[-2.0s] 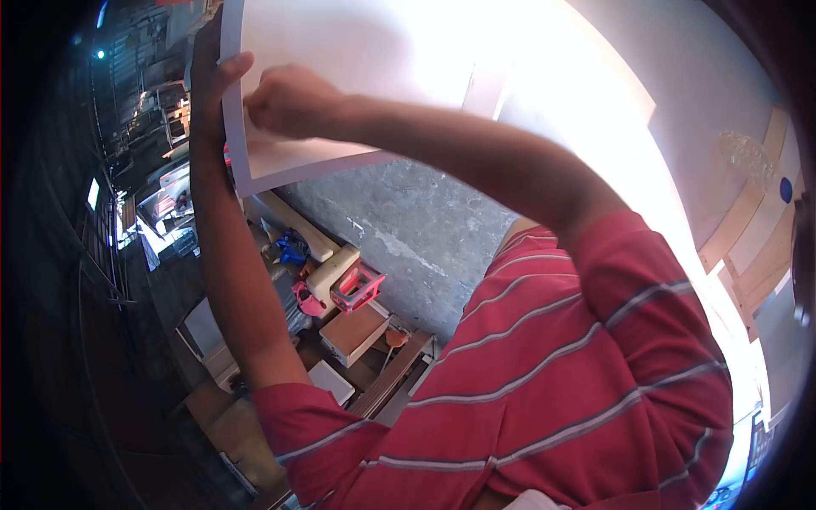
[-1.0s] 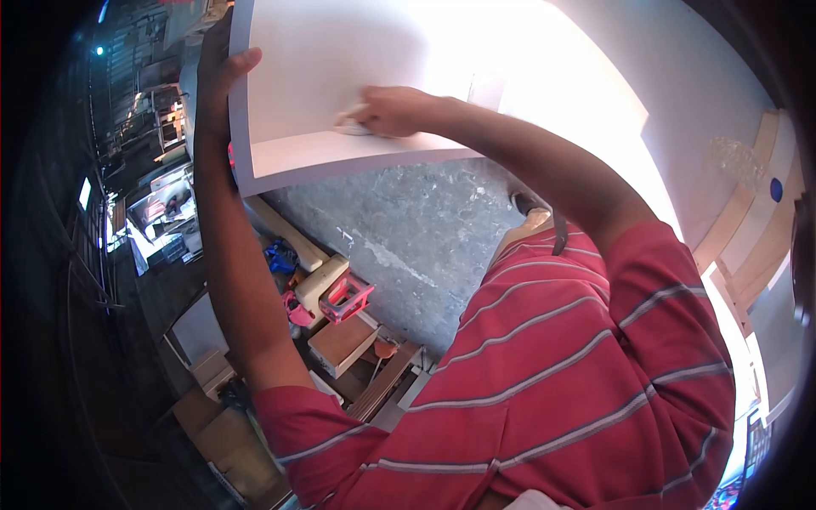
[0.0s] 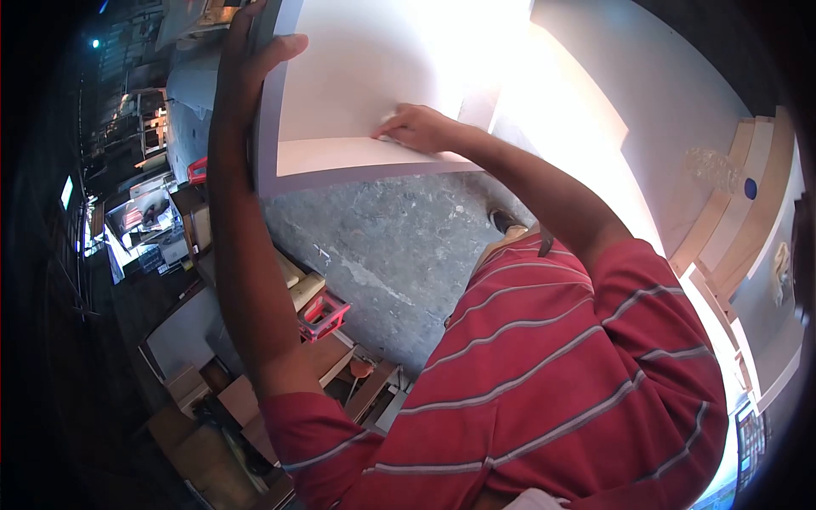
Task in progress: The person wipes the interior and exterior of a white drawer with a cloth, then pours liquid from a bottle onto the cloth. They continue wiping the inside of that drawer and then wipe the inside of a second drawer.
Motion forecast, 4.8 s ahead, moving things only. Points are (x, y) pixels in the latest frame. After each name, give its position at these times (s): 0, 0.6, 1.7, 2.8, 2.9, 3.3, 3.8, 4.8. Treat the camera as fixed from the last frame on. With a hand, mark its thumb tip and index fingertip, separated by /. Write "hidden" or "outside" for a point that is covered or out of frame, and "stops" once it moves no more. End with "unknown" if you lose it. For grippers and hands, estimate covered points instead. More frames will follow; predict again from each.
white wooden drawer: (376, 61) (381, 67) (395, 67) (422, 49) (421, 48) (413, 48) (418, 50) outside
crumpled white cloth: (389, 125) (459, 135) (452, 134) (457, 126) (461, 117) (453, 121) (488, 51) (479, 61)
left hand: (300, 39)/outside (321, 33)/outside (372, 28)/outside (424, 63)/outside (426, 63)/outside (435, 59)/outside (423, 63)/outside (414, 77)/outside
right hand: (392, 129)/(380, 132) (457, 131)/(450, 126) (463, 129)/(454, 129) (463, 135)/(460, 132) (463, 135)/(461, 131) (459, 139)/(457, 137) (491, 66)/(484, 58) (486, 78)/(480, 72)

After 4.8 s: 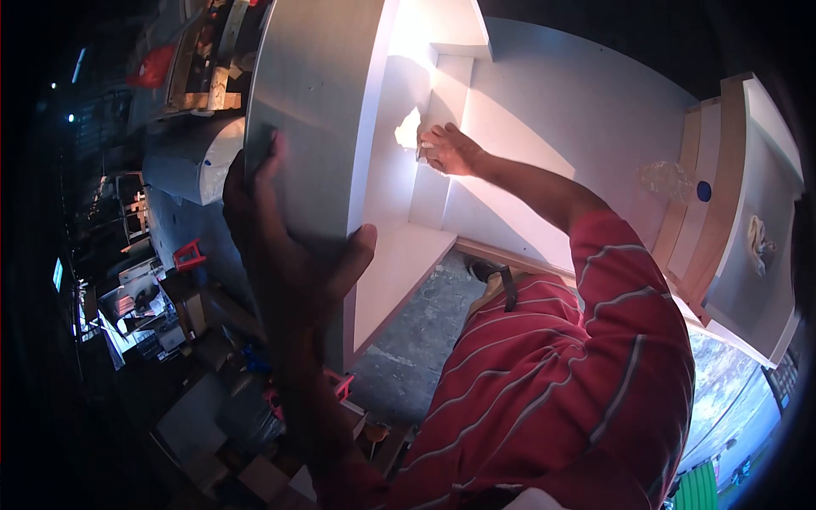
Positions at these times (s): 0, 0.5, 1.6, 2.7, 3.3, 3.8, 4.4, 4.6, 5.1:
white wooden drawer: (376, 147) (383, 128) (390, 120) (371, 141) (375, 164) (379, 189) (377, 203) (371, 203) (368, 210)
crumpled white cloth: (425, 140) (437, 91) (440, 68) (438, 64) (439, 112) (409, 215) (414, 208) stops
left hand: (355, 231)/(285, 139) (352, 233)/(281, 135) (353, 233)/(284, 133) (354, 229)/(282, 136) (356, 229)/(283, 142) (362, 221)/(287, 140) (357, 217)/(287, 138) (358, 216)/(287, 141) (368, 217)/(295, 135)
right hand: (434, 156)/(427, 151) (437, 103)/(430, 97) (446, 71)/(440, 56) (442, 65)/(440, 52) (446, 120)/(439, 110) (426, 219)/(426, 217) (424, 217)/(418, 215) stops

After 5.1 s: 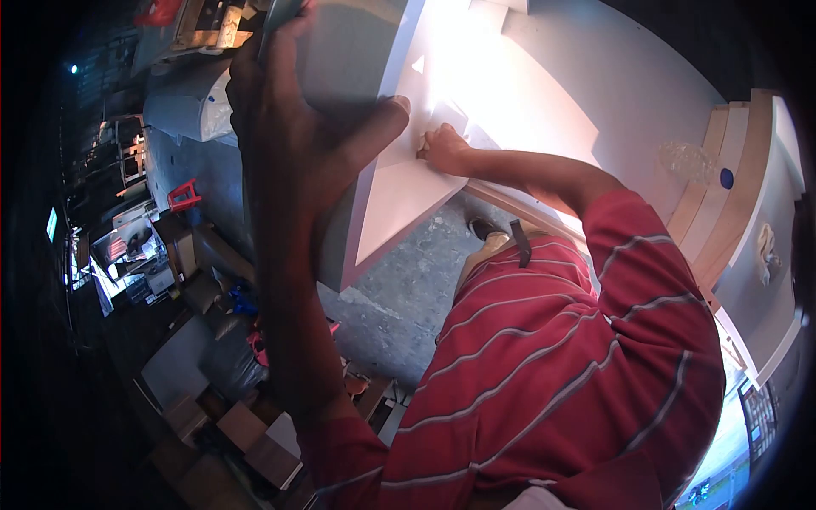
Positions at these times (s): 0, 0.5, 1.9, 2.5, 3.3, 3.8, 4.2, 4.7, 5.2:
white wooden drawer: (395, 89) (396, 89) (409, 36) (427, 34) (430, 50) (427, 41) (430, 27) (413, 28) (404, 33)
crumpled white cloth: (425, 144) (423, 145) (476, 11) (391, 94) (427, 103) (477, 1) (462, 30) (493, 13) (488, 12)
left hand: (393, 98)/(326, 1) (389, 98)/(326, 2) (373, 113)/(310, 9) (365, 118)/(310, 5) (371, 112)/(314, 7) (369, 118)/(311, 4) (372, 117)/(314, 3) (374, 112)/(307, 6) (370, 110)/(303, 10)
right hand: (434, 155)/(425, 152) (434, 154)/(425, 154) (471, 28)/(461, 23) (387, 113)/(384, 88) (434, 123)/(425, 119) (475, 14)/(472, 16) (462, 47)/(460, 26) (492, 26)/(491, 13) (489, 16)/(492, 9)

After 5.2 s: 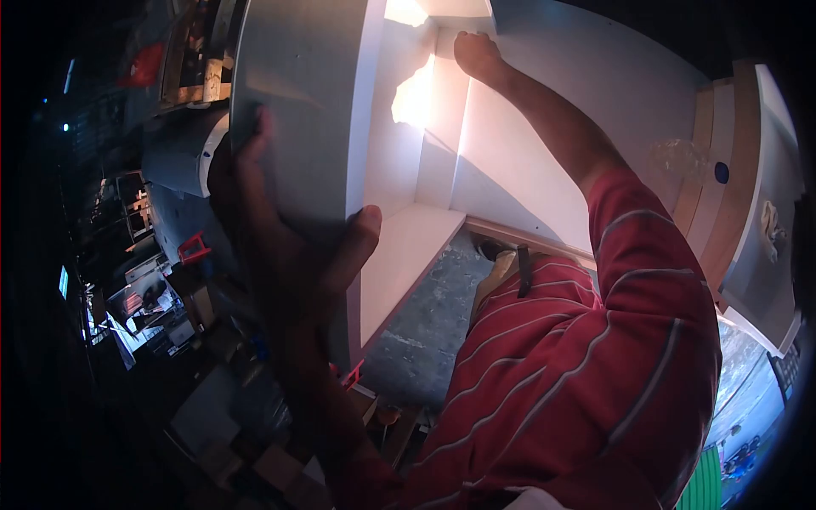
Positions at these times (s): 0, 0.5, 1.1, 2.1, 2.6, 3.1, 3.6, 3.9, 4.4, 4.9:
white wooden drawer: (372, 125) (390, 107) (391, 105) (371, 107) (333, 113) (326, 112) (339, 114) (342, 110) (340, 124) (341, 116)
crumpled white cloth: (460, 41) outside (372, 20) (430, 6) outside (423, 31) (427, 63) (428, 145) (422, 75) (452, 29)
left hand: (355, 213)/(267, 117) (353, 214)/(268, 113) (349, 207)/(263, 116) (275, 196)/(221, 120) (235, 192)/(202, 128) (229, 194)/(209, 144) (233, 191)/(210, 138) (239, 186)/(209, 125) stops
right hand: (461, 45)/(463, 36) outside outside outside outside (400, 33)/(399, 37) (435, 89)/(441, 70) (437, 150)/(434, 138) (433, 84)/(428, 76) (453, 41)/(452, 33)

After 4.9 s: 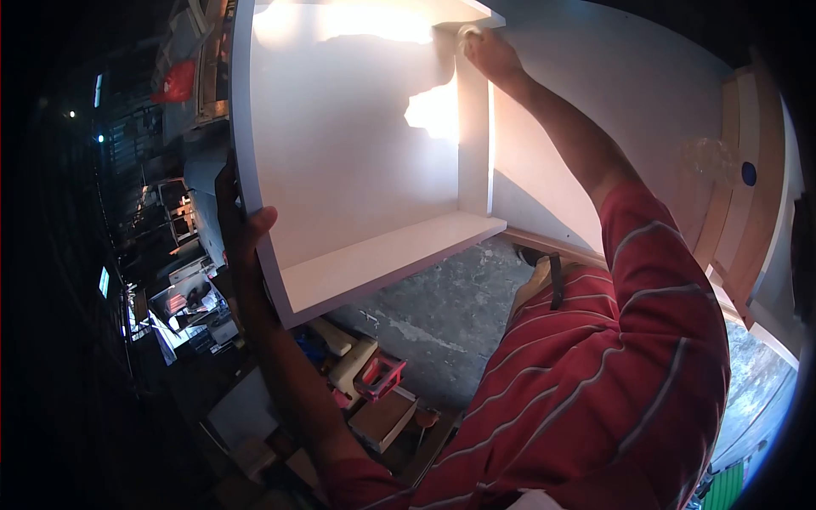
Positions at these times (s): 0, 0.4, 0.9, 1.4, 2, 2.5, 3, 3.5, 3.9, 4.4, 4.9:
white wooden drawer: (360, 140) (370, 134) (363, 137) (357, 140) (353, 136) (360, 148) (349, 166) (332, 177) (327, 202) (261, 283) (302, 210)
crumpled white cloth: (469, 38) (472, 41) (464, 116) (442, 97) (297, 102) (259, 80) (423, 214) (477, 130) (362, 38) (248, 116) (307, 138)
left hand: (269, 207)/(240, 149) (264, 210)/(247, 164) (262, 214)/(260, 182) (260, 209)/(254, 174) (250, 213)/(259, 198) (267, 214)/(246, 167) (273, 200)/(240, 152) (278, 216)/(243, 169) (291, 287)/(254, 247) (323, 347)/(265, 328) (402, 260)/(341, 261)
right hand: (471, 50)/(470, 42) (469, 44)/(476, 37) (461, 106)/(463, 99) (456, 104)/(456, 96) (314, 114)/(317, 104) (257, 111)/(258, 101) (435, 218)/(434, 218) (478, 79)/(456, 95) outside/(325, 22) (189, 82)/(201, 110) (234, 88)/(230, 112)

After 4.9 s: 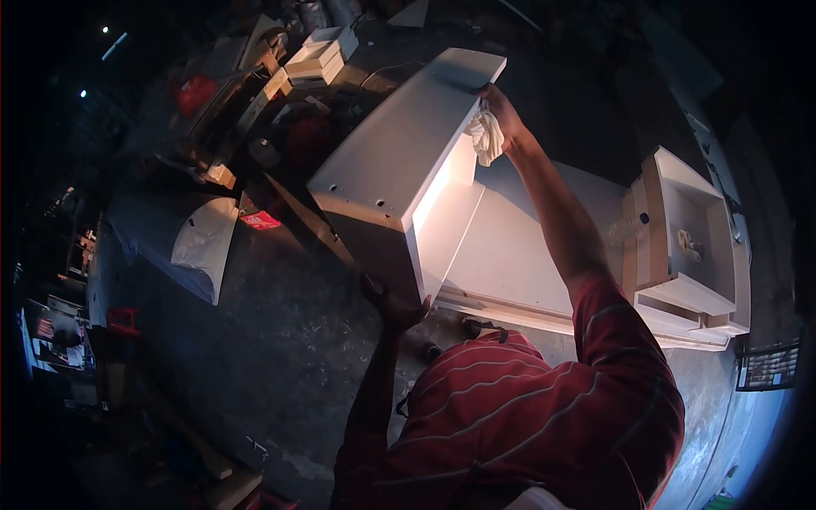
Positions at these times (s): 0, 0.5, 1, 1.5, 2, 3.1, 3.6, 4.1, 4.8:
white wooden drawer: (408, 191) (430, 173) (435, 172) (437, 165) (435, 173) (434, 178) (435, 165) (435, 162) (405, 206)
crumpled white cloth: (485, 134) (490, 148) (512, 138) (414, 112) (393, 172) (500, 42) (441, 214) (518, 69) (415, 257)
left hand: (429, 294)/(382, 274) (446, 286)/(396, 268) (449, 277)/(376, 255) (447, 262)/(376, 243) (445, 264)/(377, 245) (449, 259)/(377, 241) (447, 264)/(373, 246) (444, 266)/(375, 244) (415, 301)/(380, 282)
right hand: (474, 86)/(458, 91) (481, 108)/(468, 112) (507, 97)/(494, 109) (435, 123)/(427, 115) (429, 163)/(412, 158) (489, 51)/(495, 56) (453, 219)/(454, 211) (520, 57)/(513, 63) (426, 260)/(427, 257)

